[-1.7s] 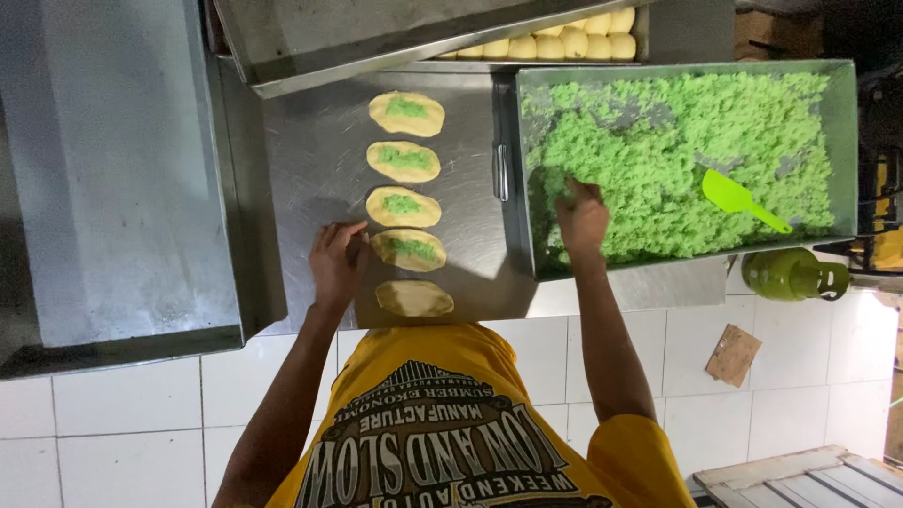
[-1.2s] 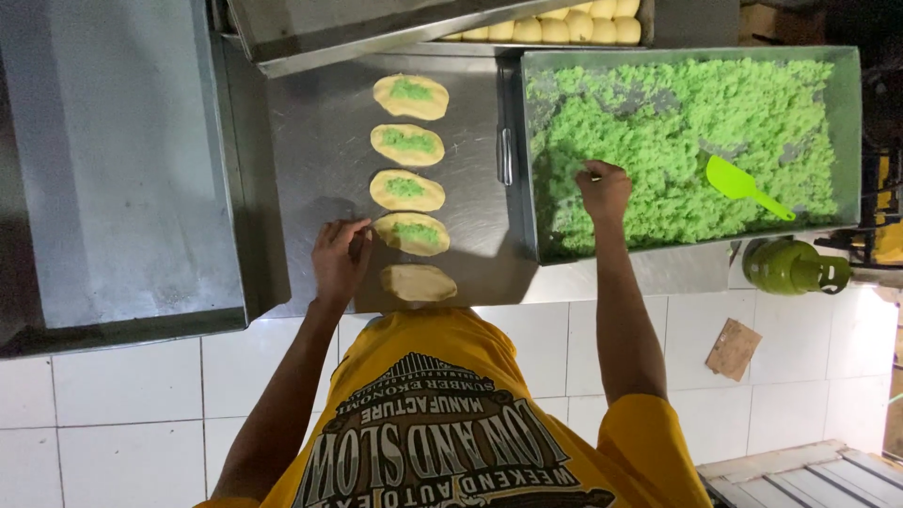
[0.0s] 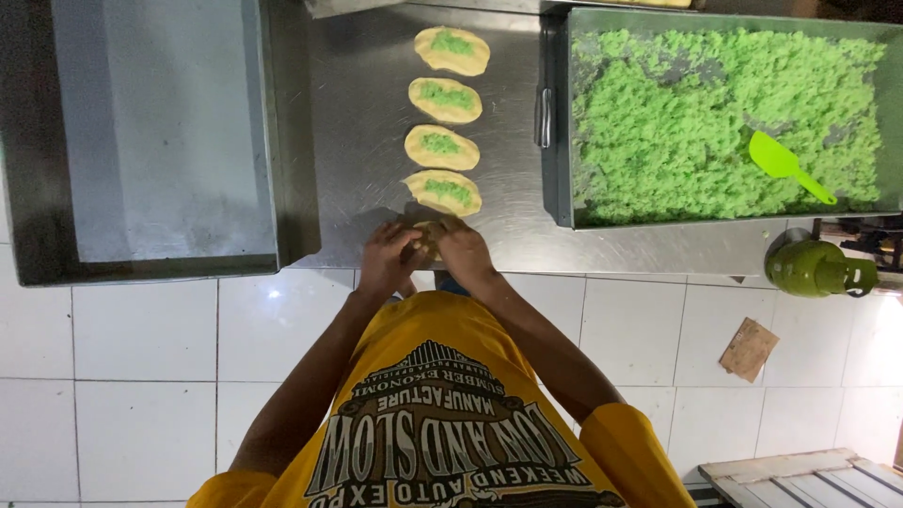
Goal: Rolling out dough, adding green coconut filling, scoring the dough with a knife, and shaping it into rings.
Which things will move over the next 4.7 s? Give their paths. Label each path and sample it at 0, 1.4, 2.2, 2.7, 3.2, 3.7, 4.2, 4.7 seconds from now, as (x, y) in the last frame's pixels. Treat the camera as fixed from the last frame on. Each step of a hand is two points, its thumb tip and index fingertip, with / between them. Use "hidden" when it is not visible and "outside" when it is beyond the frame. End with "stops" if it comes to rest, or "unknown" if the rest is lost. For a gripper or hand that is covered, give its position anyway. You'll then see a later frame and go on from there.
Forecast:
left hand: (422, 253)/(417, 238) (449, 249)/(446, 244) (439, 243)/(439, 232) (444, 244)/(440, 236) (470, 254)/(466, 240) (452, 242)/(448, 236) (427, 227)/(414, 225) (424, 218)/(419, 203)
right hand: (446, 240)/(439, 228) (577, 175)/(575, 174) (595, 188)/(592, 181) (468, 243)/(466, 237) (481, 245)/(482, 244) (509, 234)/(510, 223) (631, 173)/(632, 175) (633, 173)/(630, 168)

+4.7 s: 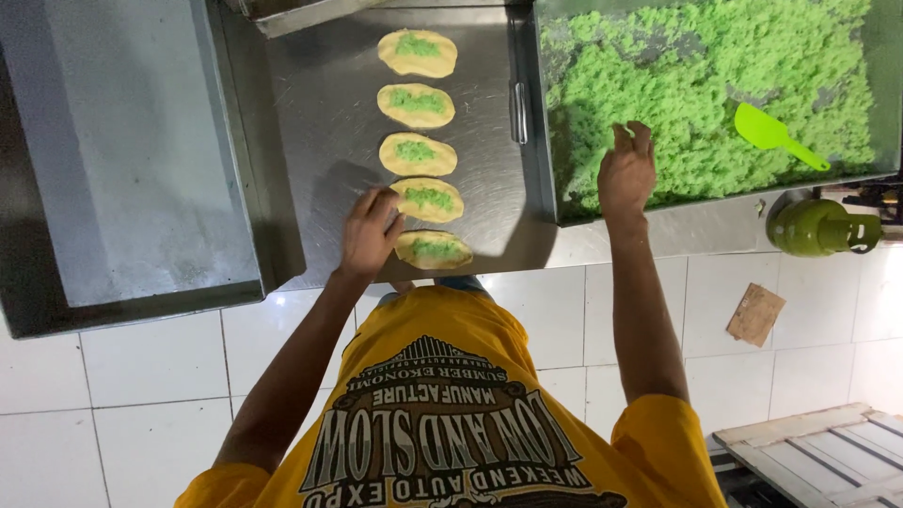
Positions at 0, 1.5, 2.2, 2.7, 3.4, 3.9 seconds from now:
left hand: (403, 215)/(397, 199) (432, 242)/(434, 224) (422, 274)/(425, 245) (431, 290)/(428, 248) (426, 294)/(423, 252) (423, 298)/(420, 258)
right hand: (614, 148)/(611, 143) (450, 248)/(447, 229) (456, 269)/(448, 248) (445, 276)/(439, 248) (442, 289)/(439, 252) (434, 283)/(429, 256)

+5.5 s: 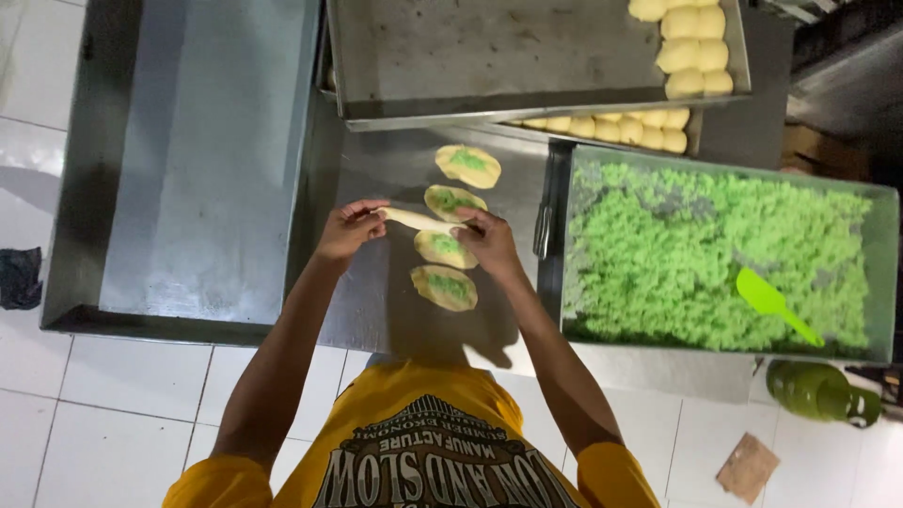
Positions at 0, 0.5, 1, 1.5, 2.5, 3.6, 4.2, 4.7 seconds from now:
yellow dough piece: (419, 220) (381, 167) (396, 155) stops
yellow dough piece with green filling: (444, 288) (444, 288) (444, 288) (444, 288) (462, 303) stops
left hand: (382, 214)/(387, 206) (351, 155)/(352, 152) (386, 192)/(372, 155) (440, 357)/(457, 327) (452, 305)/(466, 277) (443, 339)/(451, 311) (444, 327)/(456, 302) (438, 331)/(449, 307)
right hand: (455, 233)/(452, 218) (413, 179)/(410, 165) (459, 199)/(459, 173) (465, 352)/(464, 325) (479, 308)/(473, 277) (459, 340)/(461, 313) stops

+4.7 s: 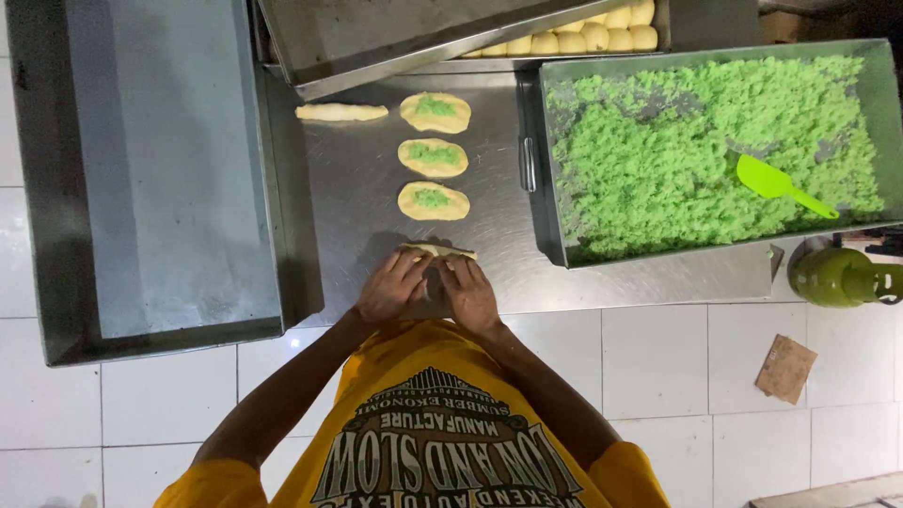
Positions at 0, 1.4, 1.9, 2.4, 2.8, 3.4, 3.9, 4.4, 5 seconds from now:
yellow dough piece with green filling: (437, 251) (424, 279) (407, 239) (345, 117) (346, 130) stops
left hand: (423, 283)/(428, 256) (417, 291)/(428, 264) (383, 239)/(388, 227) (319, 120)/(324, 111) (338, 156)/(330, 124) (427, 249)/(427, 217) (427, 208)/(425, 166) (429, 200)/(431, 188) (419, 228)/(419, 200)
right hand: (446, 287)/(440, 260) (447, 290)/(434, 264) (434, 248)/(422, 234) (371, 121)/(362, 110) (428, 133)/(414, 118) (441, 243)/(437, 216) (445, 208)/(447, 172) (444, 199)/(445, 177) (445, 221)/(443, 202)

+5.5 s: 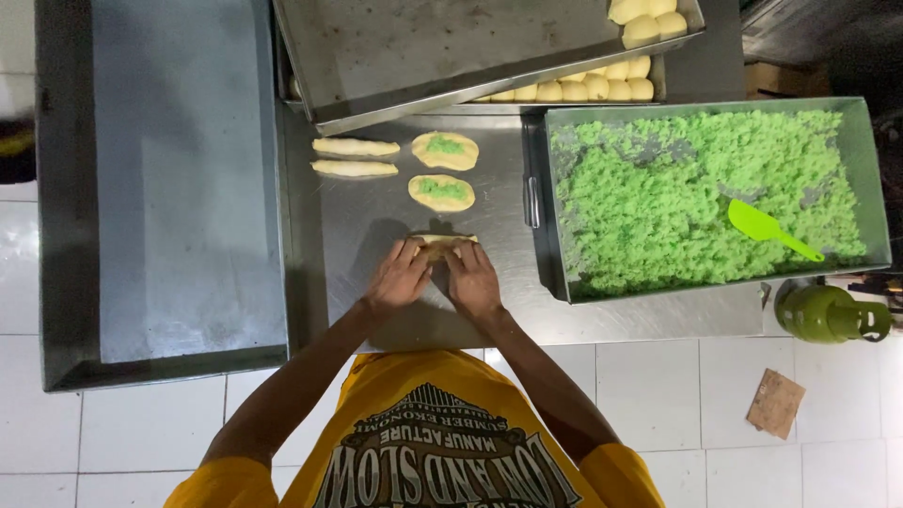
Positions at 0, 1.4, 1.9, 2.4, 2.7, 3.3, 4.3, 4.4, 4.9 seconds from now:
yellow dough piece with green filling: (443, 243) (440, 256) (434, 258) (399, 231) (354, 178) stops
left hand: (431, 274)/(431, 250) (430, 301)/(434, 269) (423, 272)/(422, 243) (375, 235)/(379, 225) (328, 187)/(334, 177) (416, 241)/(421, 210) (439, 202)/(444, 167) (438, 200)/(442, 168) (440, 203)/(442, 188)
right hand: (451, 269)/(444, 248) (448, 291)/(441, 269) (447, 271)/(446, 246) (425, 246)/(419, 228) (382, 184)/(380, 175) (452, 233)/(445, 202) (462, 202)/(456, 173) (460, 198)/(453, 168) (460, 198)/(458, 178)

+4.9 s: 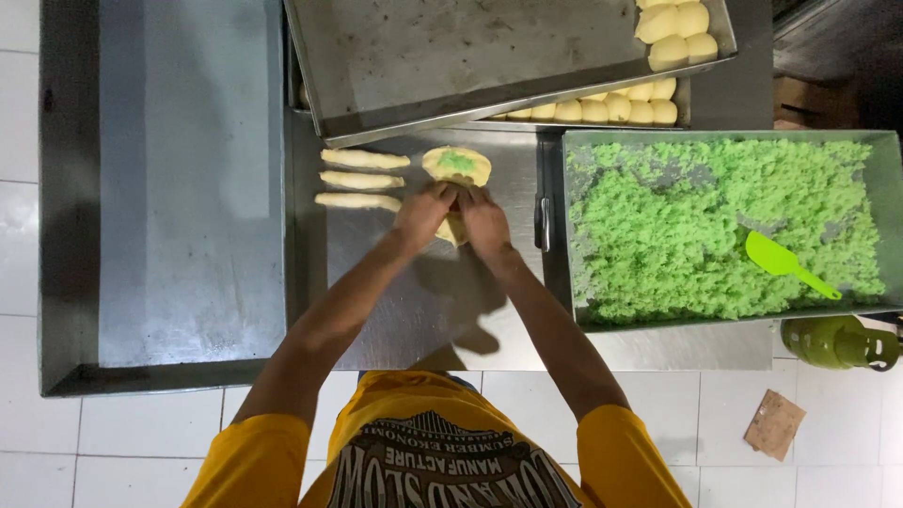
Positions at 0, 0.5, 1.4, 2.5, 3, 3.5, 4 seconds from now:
yellow dough piece with green filling: (453, 222) (450, 223) (447, 212) (451, 226) (452, 230) (435, 258) (374, 212)
left hand: (446, 216)/(448, 201) (437, 243)/(443, 224) (444, 247)/(446, 219) (443, 262)/(446, 234) (440, 249)/(443, 227) (410, 260)/(419, 246) (347, 221)/(352, 202)
right hand: (467, 211)/(465, 191) (473, 236)/(471, 228) (453, 240)/(455, 217) (456, 256)/(455, 239) (471, 249)/(465, 221) (461, 270)/(456, 253) (409, 218)/(400, 201)

